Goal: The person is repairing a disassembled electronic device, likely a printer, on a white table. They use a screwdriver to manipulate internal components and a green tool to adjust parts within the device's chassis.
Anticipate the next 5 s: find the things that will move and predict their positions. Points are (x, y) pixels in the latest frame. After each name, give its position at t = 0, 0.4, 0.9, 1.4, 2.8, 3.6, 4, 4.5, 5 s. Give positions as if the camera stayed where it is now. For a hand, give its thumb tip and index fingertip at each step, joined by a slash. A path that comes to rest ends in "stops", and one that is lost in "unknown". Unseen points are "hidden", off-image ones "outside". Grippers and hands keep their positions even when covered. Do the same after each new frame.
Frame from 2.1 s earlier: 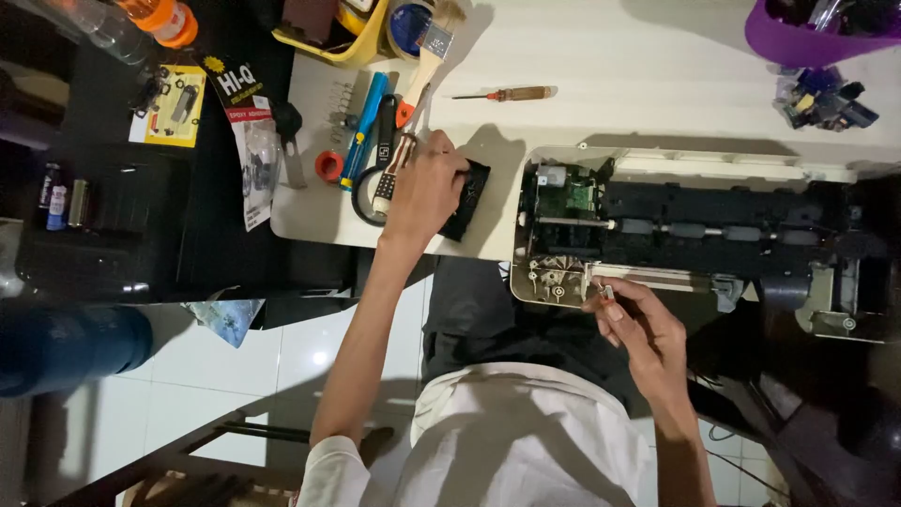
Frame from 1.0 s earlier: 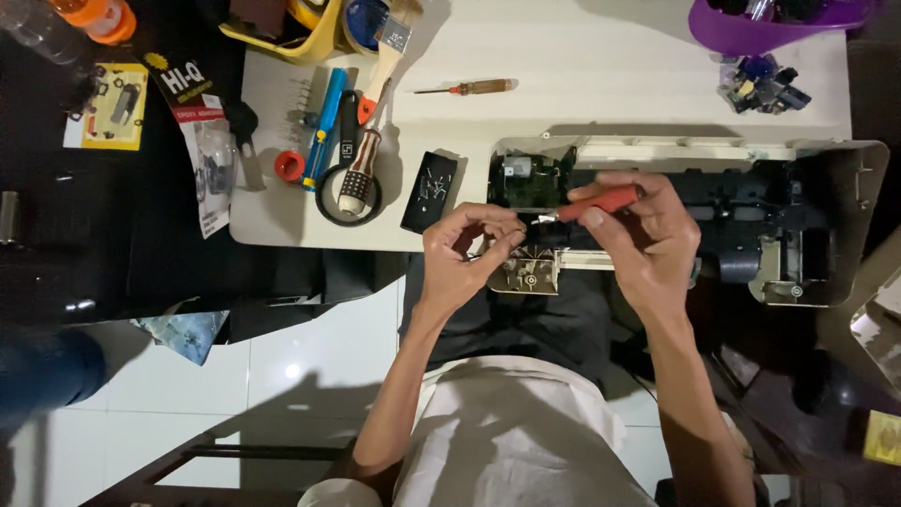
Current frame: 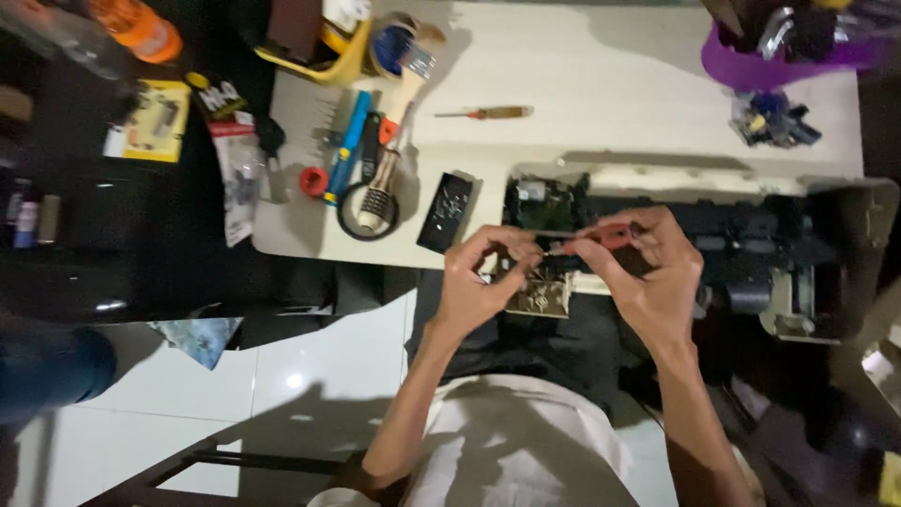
red-handled screwdriver: (591, 239) (595, 252) (561, 256) (570, 266) (588, 268) (569, 269) stops
left hand: (536, 258)/(531, 238) (530, 256)/(520, 232) (516, 259)/(511, 234) (530, 257)/(520, 233) (537, 252)/(532, 231) (448, 202)/(456, 190) (450, 200)/(459, 188) (430, 195)/(440, 175) (560, 250)/(566, 236)
right hand: (592, 242)/(609, 217) (572, 255)/(584, 240) (569, 270)/(562, 238) (572, 263)/(563, 237) (577, 266)/(576, 241) (578, 270)/(572, 249) (588, 267)/(571, 250) (596, 267)/(573, 254) (578, 271)/(561, 243)

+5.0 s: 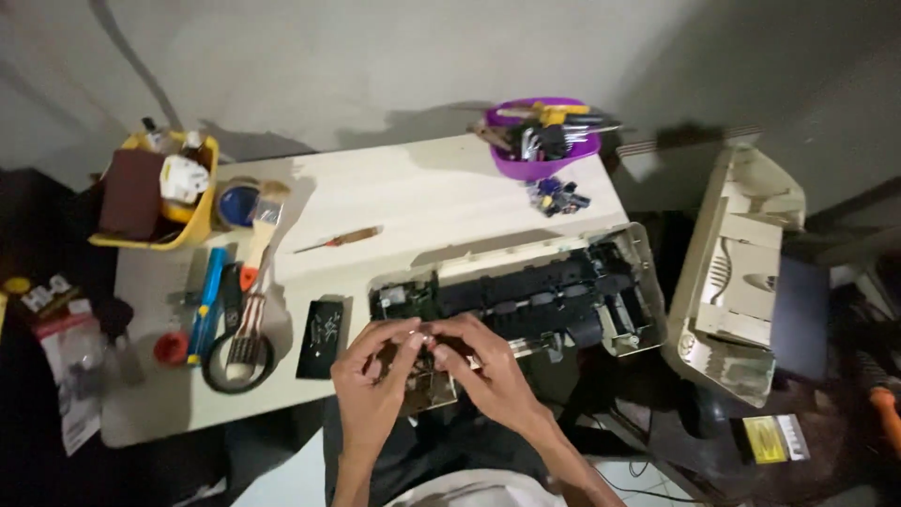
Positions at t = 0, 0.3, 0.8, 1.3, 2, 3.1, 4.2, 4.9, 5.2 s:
red-handled screwdriver: (434, 346) (409, 349) (376, 353) (374, 377) (367, 395) (361, 390) hidden hidden hidden
hex key sets in green and black holders: (545, 142) (545, 142) (545, 142) (543, 138) (537, 133) (574, 128) (527, 214) (497, 226) (492, 235)
left hand: (416, 337)/(420, 322) (411, 334)/(419, 320) (337, 347)/(359, 340) (341, 358)/(363, 351) (331, 368)/(355, 358) (334, 363)/(355, 357) (549, 239)/(508, 184) (484, 214)/(481, 215) (484, 214)/(482, 217)
right hand: (439, 349)/(422, 328) (423, 342)/(419, 320) (543, 153)/(564, 126) (544, 145)/(560, 123) (508, 144)/(571, 116) (590, 123)/(588, 108) (549, 170)/(540, 182) (529, 194)/(513, 174) (521, 213)/(503, 201)

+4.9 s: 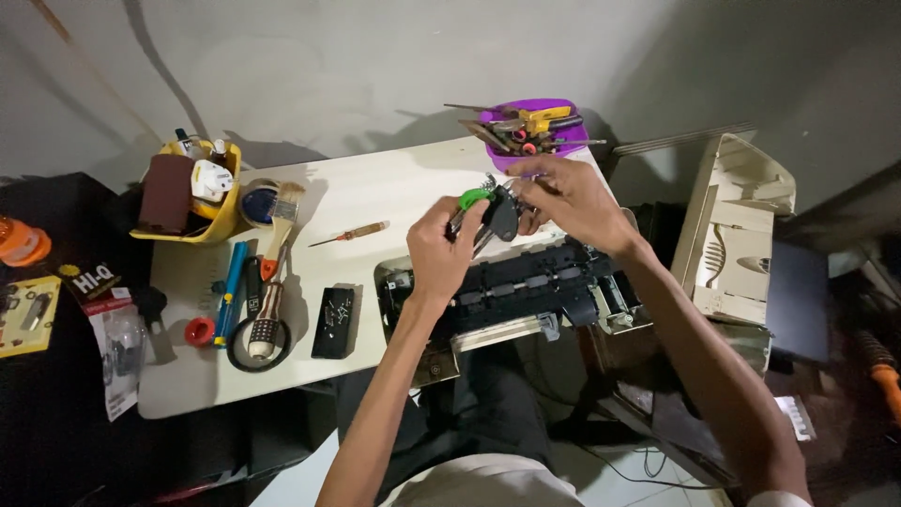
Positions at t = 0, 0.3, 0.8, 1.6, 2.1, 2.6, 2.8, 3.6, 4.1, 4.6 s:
hex key sets in green and black holders: (490, 211) (485, 219) (487, 234) (480, 227) (487, 239) (493, 243) (494, 242) (483, 231) stops
small silver hex key: hidden hidden hidden hidden hidden hidden (507, 218) (549, 222) (546, 210) hidden
left hand: (479, 202)/(477, 204) (478, 200)/(477, 204) (486, 209)/(485, 225) (475, 203)/(478, 211) (492, 219)/(483, 235) (496, 222)/(483, 241) (492, 225)/(487, 236) (467, 206)/(469, 227) (469, 200)/(472, 225) (463, 207)/(467, 234)
right hand: (518, 182)/(504, 167) (512, 200)/(497, 191) (497, 206)/(488, 200) (491, 209)/(488, 201) (493, 210)/(490, 212) (502, 219)/(502, 214) (511, 213)/(514, 215) (578, 212)/(579, 208) (550, 213)/(561, 214) (540, 227)/(533, 225)

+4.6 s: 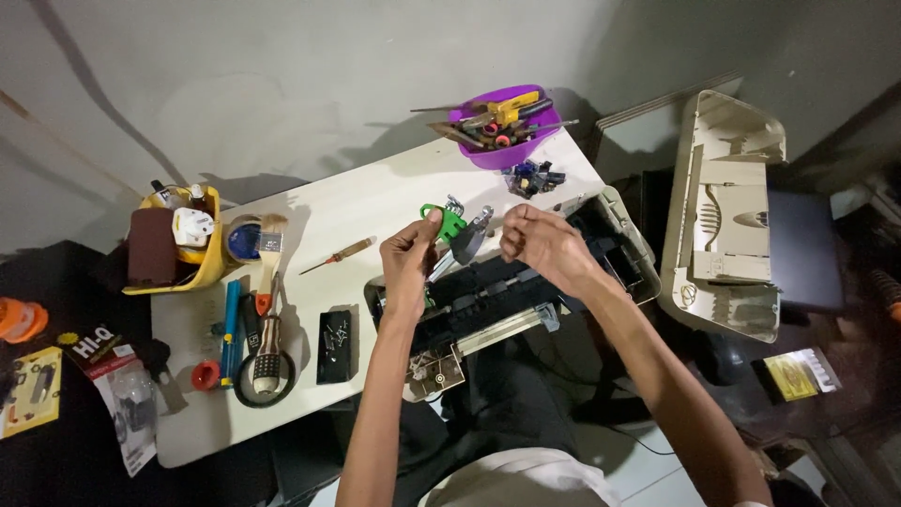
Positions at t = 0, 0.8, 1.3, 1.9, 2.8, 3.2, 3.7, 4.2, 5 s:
hex key sets in green and black holders: (460, 232) (464, 230) (468, 221) (470, 227) (459, 236) (465, 235) (466, 240) (470, 234) (474, 251)
left hand: (436, 215)/(445, 241) (440, 218)/(451, 230) (447, 219)/(455, 215) (447, 226)/(463, 224) (439, 245)/(450, 236) (443, 246)/(450, 238) (424, 259)/(434, 246) (452, 258)/(452, 244) (426, 275)/(442, 262)
right hand: (518, 222)/(510, 222) (472, 243)/(471, 250) (488, 223)/(500, 229) (472, 212)/(502, 222) (459, 238)/(454, 243) (460, 245)/(457, 245) (473, 246)/(466, 241) (478, 241)/(476, 244) (478, 259)/(471, 267)

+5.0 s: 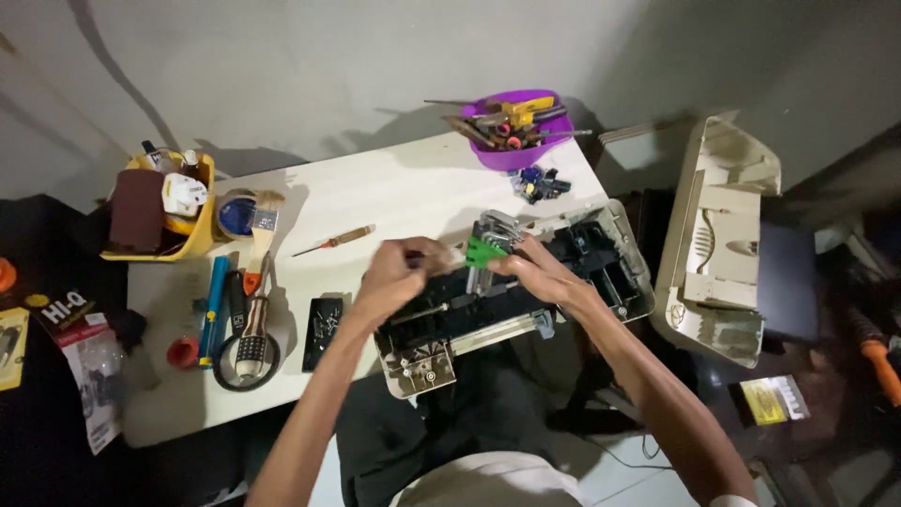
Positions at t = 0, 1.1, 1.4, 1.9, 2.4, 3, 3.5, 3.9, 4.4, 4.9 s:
hex key sets in green and black holders: (487, 249) (529, 138) stops
small silver hex key: hidden hidden hidden (406, 271) (401, 272) (395, 276) (406, 281) (436, 263) (458, 295) (447, 313)
left hand: (432, 269)/(448, 257) (363, 340)/(376, 330) (378, 308)/(385, 300) (397, 280)/(400, 268) (395, 280)/(399, 270) (390, 281)/(398, 276) (398, 283)/(401, 274) (325, 266)/(333, 233) (298, 260)/(299, 245) (288, 266)/(283, 252)
right hand: (487, 258)/(476, 265) (535, 150)/(544, 121) (492, 222)/(478, 214) (416, 277)/(411, 276) (414, 286)/(405, 284) (408, 290)/(405, 277) (412, 284)/(411, 277) (445, 281)/(442, 264) (468, 309)/(463, 298) (455, 321)/(451, 312)

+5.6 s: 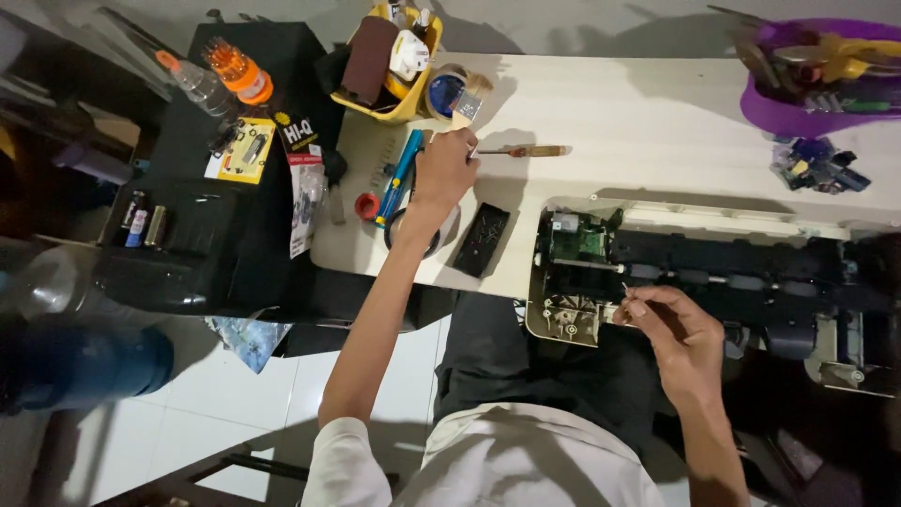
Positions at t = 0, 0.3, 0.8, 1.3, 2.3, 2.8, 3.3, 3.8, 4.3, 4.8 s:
small silver hex key: (626, 292) (636, 298) (619, 309) (626, 318) (626, 234) (611, 230) (602, 230) (586, 225) (588, 220) (580, 245)
left hand: (476, 160)/(475, 146) (470, 167)/(467, 149) (477, 227)/(475, 223) (490, 215)/(482, 205) (531, 216)/(522, 210) (569, 226)/(572, 216) (567, 230)/(575, 225) (560, 224)/(564, 216) (554, 234)/(562, 228) (557, 252)/(563, 246)
right hand: (633, 305)/(631, 293) (645, 313)/(642, 303) (622, 322)/(623, 314) (633, 331)/(633, 322) (631, 247)/(636, 232) (640, 232)/(641, 224) (625, 234)/(626, 220) (606, 238)/(599, 226) (617, 222)/(611, 207) (608, 257)/(597, 235)

